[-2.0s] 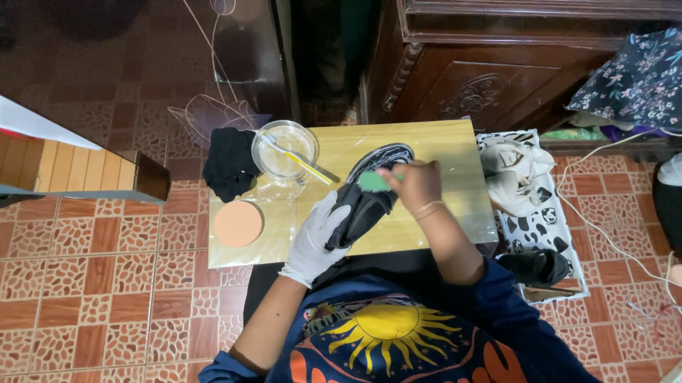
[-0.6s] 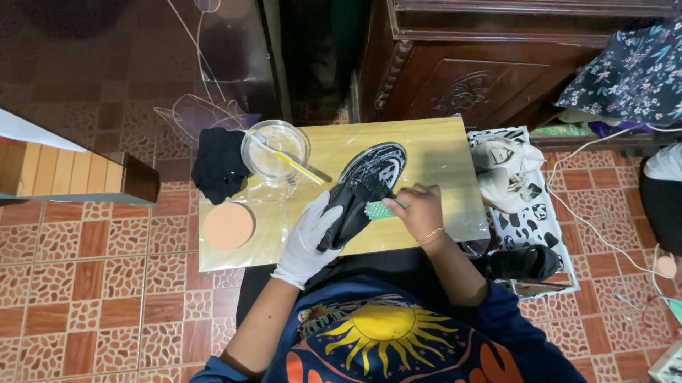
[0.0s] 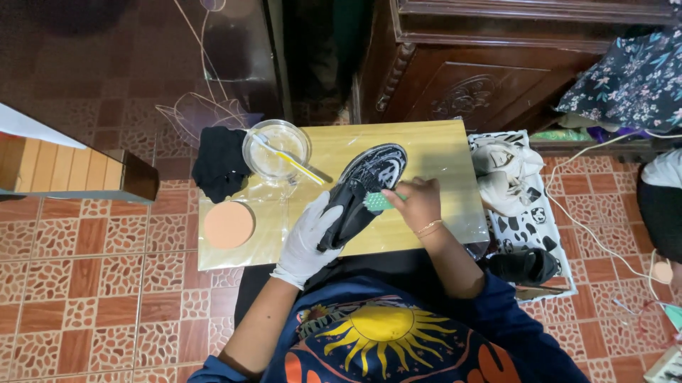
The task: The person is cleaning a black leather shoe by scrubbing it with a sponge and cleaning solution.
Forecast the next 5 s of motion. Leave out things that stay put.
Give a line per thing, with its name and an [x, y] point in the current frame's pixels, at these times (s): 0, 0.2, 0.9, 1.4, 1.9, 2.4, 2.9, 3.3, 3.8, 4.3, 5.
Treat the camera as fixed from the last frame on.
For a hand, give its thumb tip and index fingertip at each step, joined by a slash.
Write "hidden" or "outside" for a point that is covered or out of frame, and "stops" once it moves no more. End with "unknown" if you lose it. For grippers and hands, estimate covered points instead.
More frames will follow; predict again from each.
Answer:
black leather shoe: [359, 197] [360, 196] [365, 200] [366, 205] [368, 205] stops
green scrub brush: [382, 200] [396, 182] [381, 173] [374, 182] [398, 154] [382, 165] [384, 165] [402, 156] [382, 173] [406, 159] [402, 158]
left hand: [341, 238]/[340, 206] [341, 239]/[339, 207] [342, 238]/[349, 216] [342, 239]/[358, 223] [342, 237]/[357, 222] [341, 237]/[358, 226] stops
right hand: [381, 193]/[399, 197] [394, 175]/[412, 186] [382, 164]/[402, 171] [373, 171]/[392, 175] [395, 140]/[412, 156] [383, 154]/[403, 161] [384, 155]/[404, 160] [400, 141]/[420, 156] [381, 163]/[400, 166] [403, 144]/[422, 158] [400, 146]/[416, 154]

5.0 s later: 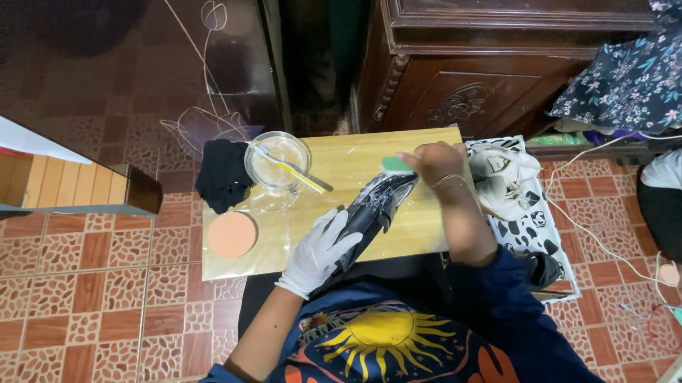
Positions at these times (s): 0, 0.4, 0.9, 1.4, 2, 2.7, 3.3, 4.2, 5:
black leather shoe: [369, 216] [368, 216] [369, 214] [368, 216] [365, 209] [363, 217] [356, 207] [354, 216] [364, 216]
green scrub brush: [401, 165] [390, 170] [399, 162] [396, 171] [411, 168] [416, 178] [421, 174] [399, 199] [422, 188]
left hand: [337, 243]/[361, 234] [339, 239]/[362, 234] [341, 241]/[361, 234] [339, 240]/[361, 233] [335, 243]/[350, 224] [329, 228]/[322, 214] [323, 218]/[321, 210] [332, 226]/[323, 217] [347, 250]/[331, 221]
right hand: [398, 154]/[414, 160] [388, 159]/[407, 162] [400, 150]/[420, 161] [396, 159]/[415, 169] [414, 161]/[421, 178] [423, 172]/[431, 193] [427, 167]/[438, 183] [404, 186]/[420, 204] [422, 182]/[442, 200]

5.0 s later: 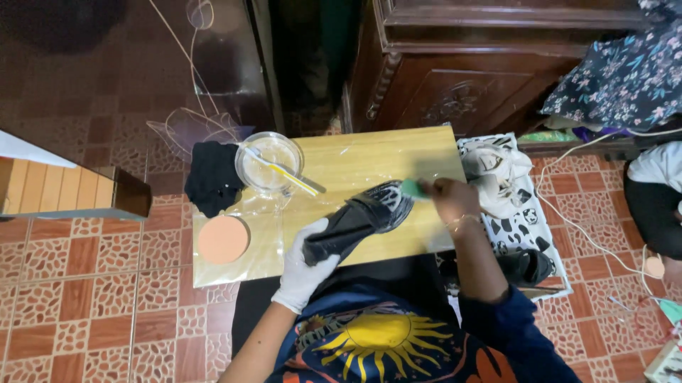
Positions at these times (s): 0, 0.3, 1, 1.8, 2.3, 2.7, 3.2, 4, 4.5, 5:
green scrub brush: [416, 189] [403, 186] [302, 146] [283, 153] [341, 147] [377, 209] [385, 197] [382, 223] [384, 217] [376, 204]
right hand: [416, 184]/[435, 201] [407, 180]/[416, 191] [314, 156]/[303, 134] [301, 163]/[281, 149] [357, 143]/[346, 150] [376, 204]/[394, 208] [384, 194]/[402, 199] [383, 221]/[397, 216] [384, 214]/[399, 210] [375, 202]/[395, 196]

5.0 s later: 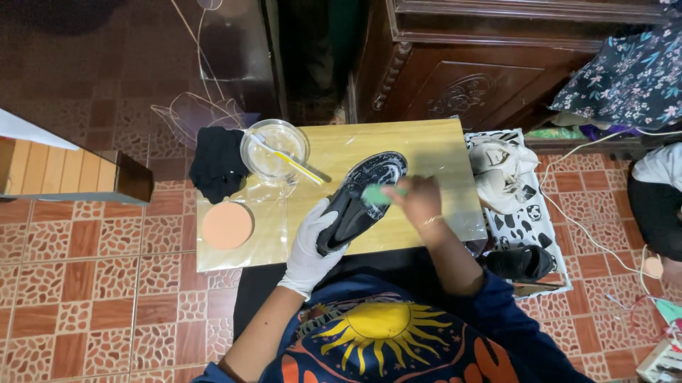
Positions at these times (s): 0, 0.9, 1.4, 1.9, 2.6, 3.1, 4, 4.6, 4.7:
green scrub brush: [380, 195] [365, 196] [390, 164] [361, 190] [380, 175] [373, 191] [385, 184] [373, 182] [353, 202]
left hand: [348, 241]/[337, 211] [347, 237]/[338, 214] [347, 239]/[338, 215] [348, 238]/[341, 216] [349, 243]/[349, 222] [340, 232]/[358, 227] [345, 235]/[327, 204] [339, 231]/[324, 206] [341, 229]/[326, 205]
right hand: [380, 192]/[400, 187] [366, 192]/[386, 192] [391, 158]/[411, 172] [362, 184]/[379, 183] [382, 164]/[402, 178] [376, 181]/[395, 191] [388, 175]/[410, 183] [375, 173]/[395, 176] [356, 194]/[371, 189]

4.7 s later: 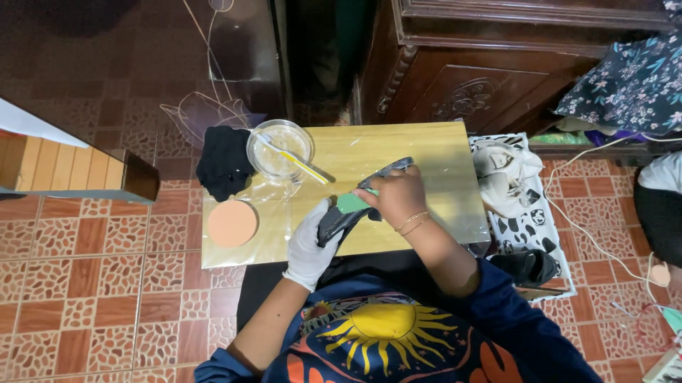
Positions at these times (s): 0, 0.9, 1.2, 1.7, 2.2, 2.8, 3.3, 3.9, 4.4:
green scrub brush: [356, 201] [388, 177] [373, 192] [378, 186] [372, 204] [383, 193] [376, 193] [364, 197] [376, 185]
left hand: [344, 227]/[329, 202] [348, 231]/[332, 203] [348, 234]/[328, 202] [357, 246]/[328, 200] [358, 247]/[337, 198] [351, 218]/[345, 187] [336, 213]/[330, 192] stops
right hand: [358, 193]/[374, 188] [392, 168]/[412, 172] [376, 179]/[397, 185] [384, 177]/[406, 181] [375, 194]/[397, 199] [386, 183]/[401, 176] [374, 186]/[388, 172] [361, 187]/[378, 178] [376, 171]/[394, 168]

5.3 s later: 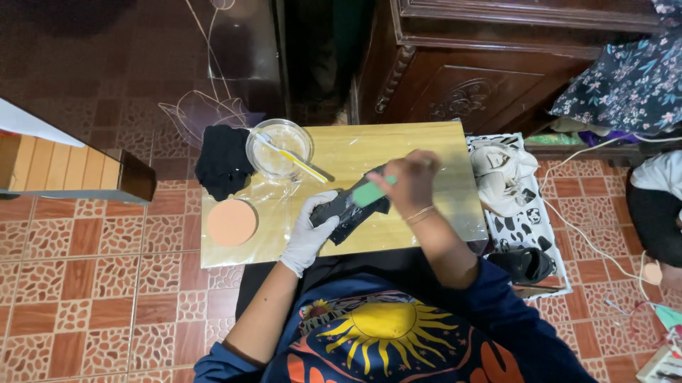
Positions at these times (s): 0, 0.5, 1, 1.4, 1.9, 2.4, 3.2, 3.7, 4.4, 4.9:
green scrub brush: [371, 191] [377, 192] [403, 166] [405, 173] [376, 200] [403, 161] [317, 115] [302, 126] [306, 139] [353, 199]
left hand: [341, 216]/[331, 199] [342, 218]/[331, 200] [340, 214]/[330, 197] [335, 208]/[329, 197] [332, 204]/[326, 194] [334, 205]/[326, 193] [336, 207]/[327, 194] [336, 206]/[326, 193] [335, 206]/[326, 194] [350, 223]/[330, 198]
right hand: [371, 176]/[389, 176] [378, 176]/[398, 175] [408, 151]/[422, 159] [408, 161]/[424, 167] [374, 185]/[393, 186] [407, 151]/[421, 156] [329, 131]/[332, 111] [312, 139]/[313, 120] [325, 136]/[326, 137] [350, 188]/[374, 184]

